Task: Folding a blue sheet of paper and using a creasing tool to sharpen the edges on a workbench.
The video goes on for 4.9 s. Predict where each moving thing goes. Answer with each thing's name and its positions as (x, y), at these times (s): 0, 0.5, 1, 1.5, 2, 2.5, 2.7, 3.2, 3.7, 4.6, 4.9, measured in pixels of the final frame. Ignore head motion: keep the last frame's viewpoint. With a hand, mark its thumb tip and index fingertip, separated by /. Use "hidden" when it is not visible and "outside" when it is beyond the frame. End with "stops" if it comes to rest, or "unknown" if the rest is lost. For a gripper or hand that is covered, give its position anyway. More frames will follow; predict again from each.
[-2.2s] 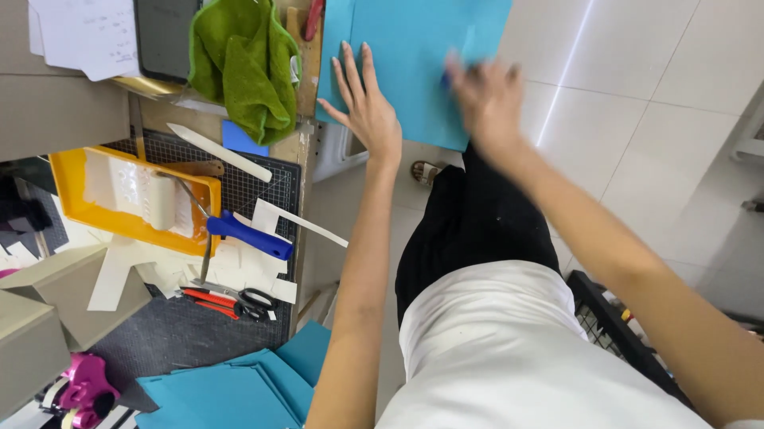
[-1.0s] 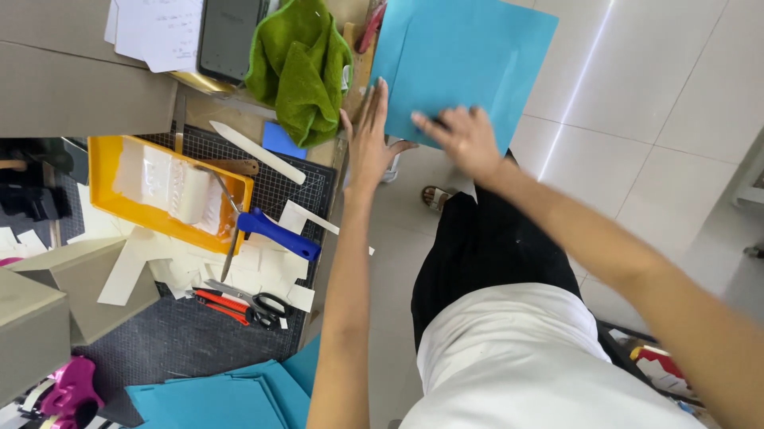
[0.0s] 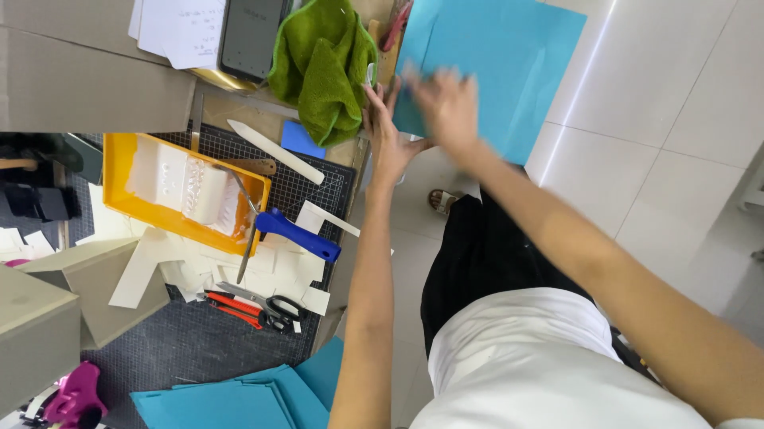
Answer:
cardboard box covered in blue paper: (489, 74) (488, 64) (496, 48) (484, 72) (488, 74) (488, 60) (489, 61) (489, 60) (489, 64) (498, 60) (489, 48)
small blue and black creasing tool: (412, 81) (444, 101) (556, 39) outside outside (510, 10) outside outside (515, 3) outside outside
left hand: (435, 134)/(375, 84) (447, 137)/(373, 78) (467, 80)/outside (456, 77)/outside (459, 76)/outside (456, 79)/outside (457, 74)/outside (460, 73)/outside (456, 76)/outside (450, 69)/outside (464, 56)/(483, 12)
right hand: (443, 79)/(414, 58) (449, 101)/(437, 89) (536, 49)/(529, 36) (470, 3)/outside (451, 4)/(435, 1) (504, 29)/(494, 1) (463, 6)/outside (446, 5)/outside (502, 7)/(488, 13) outside (495, 5)/outside

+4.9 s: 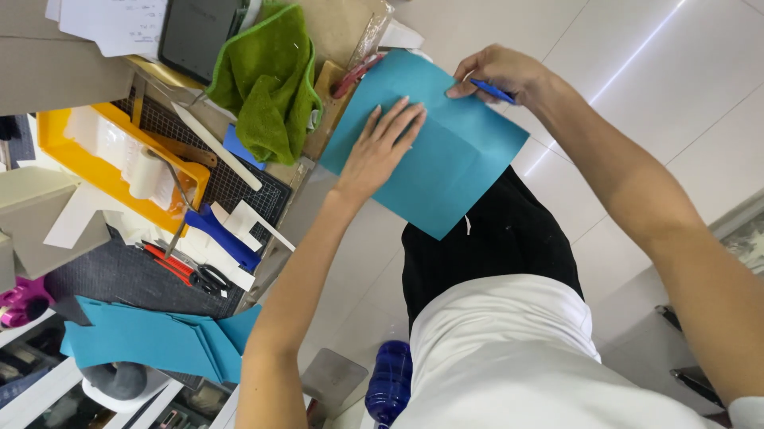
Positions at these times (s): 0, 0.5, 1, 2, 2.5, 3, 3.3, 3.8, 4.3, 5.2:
cardboard box covered in blue paper: (427, 143) (427, 149) (428, 151) (424, 162) (419, 170) (411, 157) (402, 163) (463, 218) (453, 331) (191, 409)
small blue and black creasing tool: (493, 91) (472, 115) (481, 85) (411, 84) (460, 142) (374, 83) (457, 167) (561, 210) hidden hidden
left hand: (404, 141)/(425, 113) (410, 143)/(434, 116) (406, 145)/(433, 112) (414, 162)/(411, 48) (415, 161)/(405, 47) (396, 149)/(324, 148) (343, 204)/(338, 201) (392, 236)/(409, 224) outside/(327, 428) outside
right hand: (449, 97)/(458, 90) (444, 104)/(448, 106) (472, 80)/(470, 87) (400, 96)/(404, 86) (448, 143)/(449, 138) (368, 89)/(370, 76) (431, 126)/(432, 111) (514, 190)/(522, 178) (544, 243)/(552, 244) (203, 355)/(226, 348)

